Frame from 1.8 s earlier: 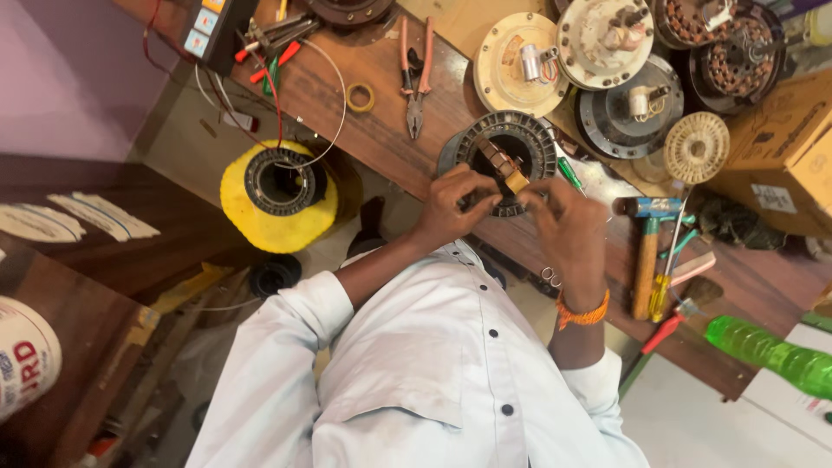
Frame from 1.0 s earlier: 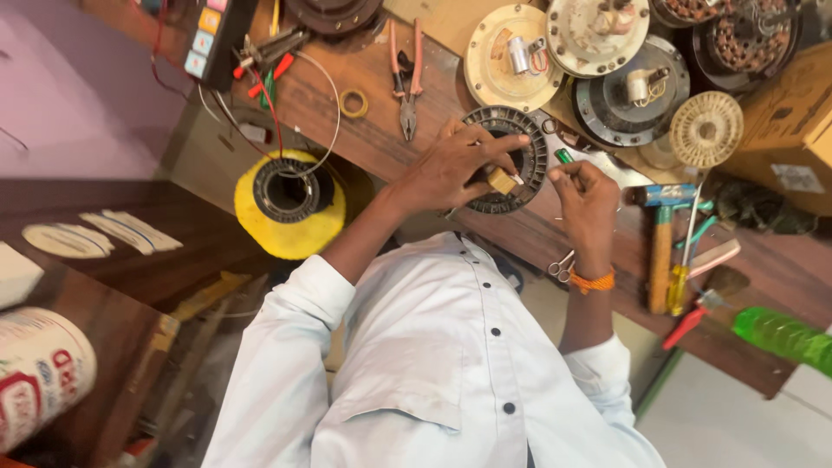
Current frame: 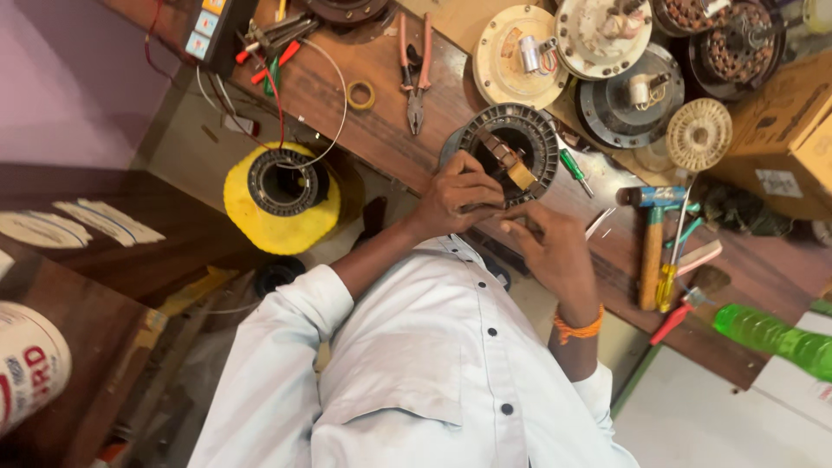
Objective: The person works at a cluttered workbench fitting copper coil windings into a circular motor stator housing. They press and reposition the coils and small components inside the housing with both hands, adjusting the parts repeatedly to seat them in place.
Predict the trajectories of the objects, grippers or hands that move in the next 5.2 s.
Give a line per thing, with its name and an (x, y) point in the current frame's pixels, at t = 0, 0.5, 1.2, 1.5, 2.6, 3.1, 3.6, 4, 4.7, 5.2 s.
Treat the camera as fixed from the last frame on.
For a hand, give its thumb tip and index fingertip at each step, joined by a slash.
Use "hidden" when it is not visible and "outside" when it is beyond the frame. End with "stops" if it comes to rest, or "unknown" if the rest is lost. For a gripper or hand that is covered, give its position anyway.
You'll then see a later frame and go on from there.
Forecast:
motor stator with copper coils, shaft and tan tape: (506, 159) (501, 145) (492, 157) (493, 164) (496, 167) (508, 164) (503, 156) (493, 154) (482, 169) (491, 166)
left hand: (500, 214)/(500, 201) (490, 166)/(487, 153) (491, 179)/(485, 173) (479, 172)/(469, 155) (470, 226)/(480, 218) (494, 184)/(495, 177) (497, 177)/(487, 177) (481, 173)/(471, 152) (452, 172)/(508, 132) (473, 223)/(475, 208)
right hand: (506, 226)/(510, 218) (533, 138)/(537, 139) (518, 135)/(519, 136) (540, 150)/(543, 152) (465, 240)/(473, 235) (538, 162)/(543, 160) (528, 142)/(529, 138) (545, 143)/(548, 140) (482, 224)/(480, 213) (483, 232)/(481, 221)

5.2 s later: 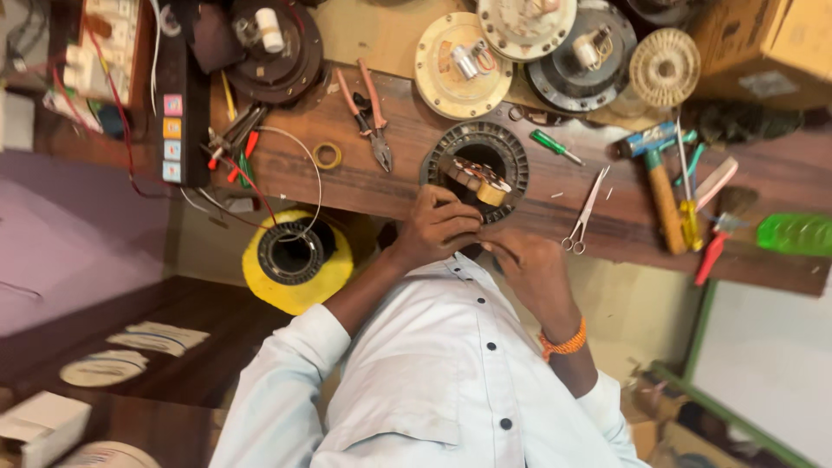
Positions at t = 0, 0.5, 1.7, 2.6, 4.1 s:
motor stator with copper coils, shaft and tan tape: (476, 179) (488, 169) (463, 182) (485, 160) (468, 191)
left hand: (479, 238)/(475, 225) (487, 192)/(481, 183) (440, 197)/(481, 158) (488, 186)/(486, 180) (449, 204)/(479, 157)
right hand: (490, 246)/(484, 236) (516, 156)/(516, 153) (465, 230)/(465, 227) (518, 144)/(522, 143) (482, 230)/(482, 224)

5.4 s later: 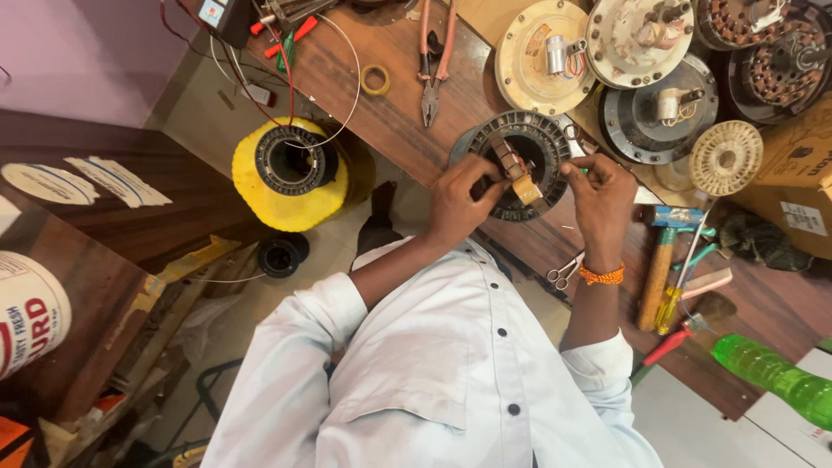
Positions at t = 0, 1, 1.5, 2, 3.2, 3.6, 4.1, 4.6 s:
motor stator with copper coils, shaft and tan tape: (515, 170) (506, 186) (521, 174) (528, 169) (506, 182) (515, 171) (521, 163) (511, 173)
left hand: (503, 183)/(495, 174) (490, 186)/(525, 182) (507, 213)/(502, 200) (508, 186)/(506, 178) (483, 182)/(516, 170) (492, 218)/(488, 208) (500, 185)/(497, 186) (500, 213)/(533, 196)
right hand: (562, 168)/(568, 169) (476, 225)/(476, 220) (539, 222)/(539, 213) (557, 165)/(563, 165) (474, 221)/(477, 219) (503, 226)/(505, 219) (558, 149)/(564, 154) (554, 175)/(556, 180)

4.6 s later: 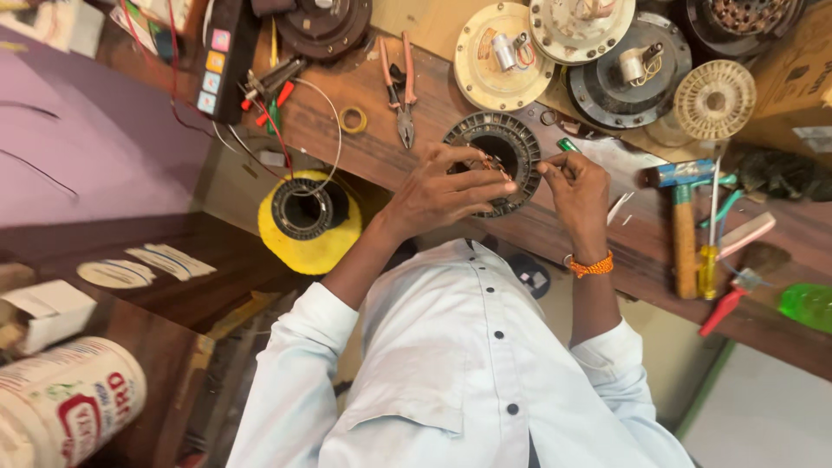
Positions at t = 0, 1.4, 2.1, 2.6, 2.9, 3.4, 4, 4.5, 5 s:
motor stator with copper coils, shaft and tan tape: (485, 172) (495, 176) (507, 156) (515, 152) (491, 169) (468, 175) (469, 183) (488, 182) (500, 173)
left hand: (489, 212)/(509, 188) (479, 186)/(502, 175) (510, 186)/(506, 177) (504, 170)/(499, 162) (487, 200)/(496, 155) (439, 185)/(477, 117) (439, 190)/(473, 144) (481, 228)/(477, 214) (489, 202)/(483, 192)
right hand: (541, 164)/(545, 168) (482, 218)/(481, 220) (537, 165)/(536, 162) (548, 140)/(550, 143) (550, 169)/(550, 169) (493, 217)/(495, 212) (459, 226)/(458, 228) (486, 237)/(489, 231) (534, 165)/(539, 161)

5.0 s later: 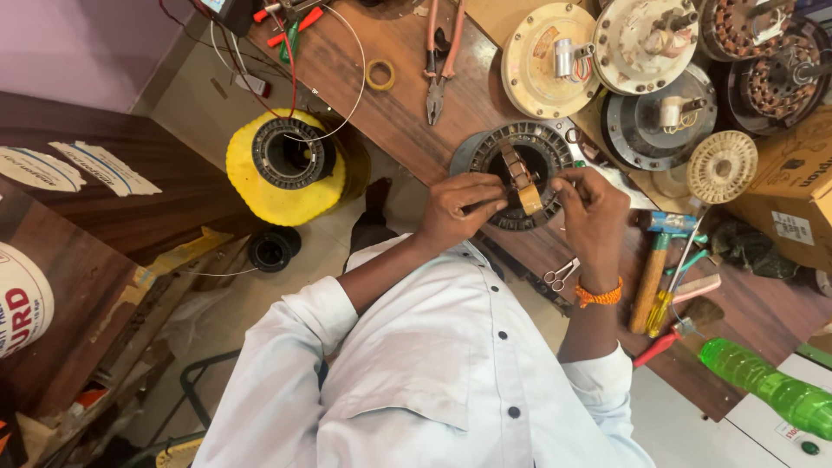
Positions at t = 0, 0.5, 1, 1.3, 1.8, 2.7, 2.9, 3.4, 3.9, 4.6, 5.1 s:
motor stator with copper coils, shaft and tan tape: (520, 177) (505, 184) (484, 188) (491, 187) (507, 186) (519, 175) (519, 179) (528, 185) (528, 185) (500, 197) (523, 186)
left hand: (503, 204)/(501, 192) (485, 199)/(494, 170) (455, 187)/(518, 155) (464, 190)/(517, 159) (469, 231)/(484, 224) (506, 193)/(504, 181) (492, 198)/(482, 169) (446, 189)/(455, 136) (430, 160)/(443, 140) (456, 205)/(493, 200) (506, 199)/(532, 185)
right hand: (555, 179)/(560, 176) (543, 190)/(546, 190) (516, 236)/(517, 232) (479, 242)/(483, 237) (470, 242)/(473, 237) (555, 175)/(557, 175) (551, 183)/(552, 182) (504, 210)/(500, 207) (490, 222)/(489, 220) (518, 234)/(514, 233) (515, 237)/(517, 230)

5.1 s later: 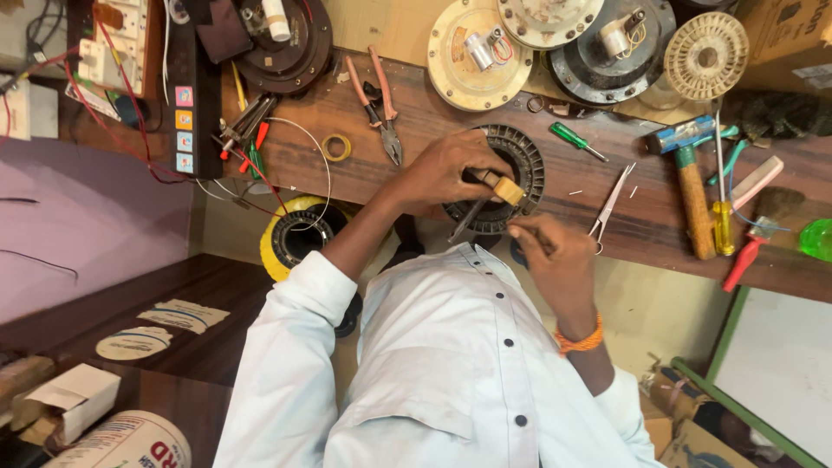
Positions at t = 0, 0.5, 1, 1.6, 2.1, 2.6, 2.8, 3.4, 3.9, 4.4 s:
motor stator with copper coils, shaft and tan tape: (495, 182) (498, 179) (520, 151) (520, 153) (521, 169) (502, 173) (502, 173) (492, 164) (477, 182) (464, 189)
left hand: (491, 198)/(508, 174) (487, 193)/(517, 159) (522, 147)/(523, 86) (521, 154)/(523, 96) (518, 175)/(525, 138) (520, 227)/(515, 214) (522, 225)/(521, 212) (494, 192)/(489, 183) (481, 202)/(453, 175) (437, 200)/(471, 145)
right hand: (515, 229)/(514, 222) (493, 225)/(488, 217) (545, 200)/(546, 193) (531, 206)/(533, 199) (516, 229)/(514, 220) (513, 240)/(510, 231) (525, 250)/(521, 231) (530, 138)/(534, 136) (537, 154)/(539, 153) (485, 232)/(481, 226)

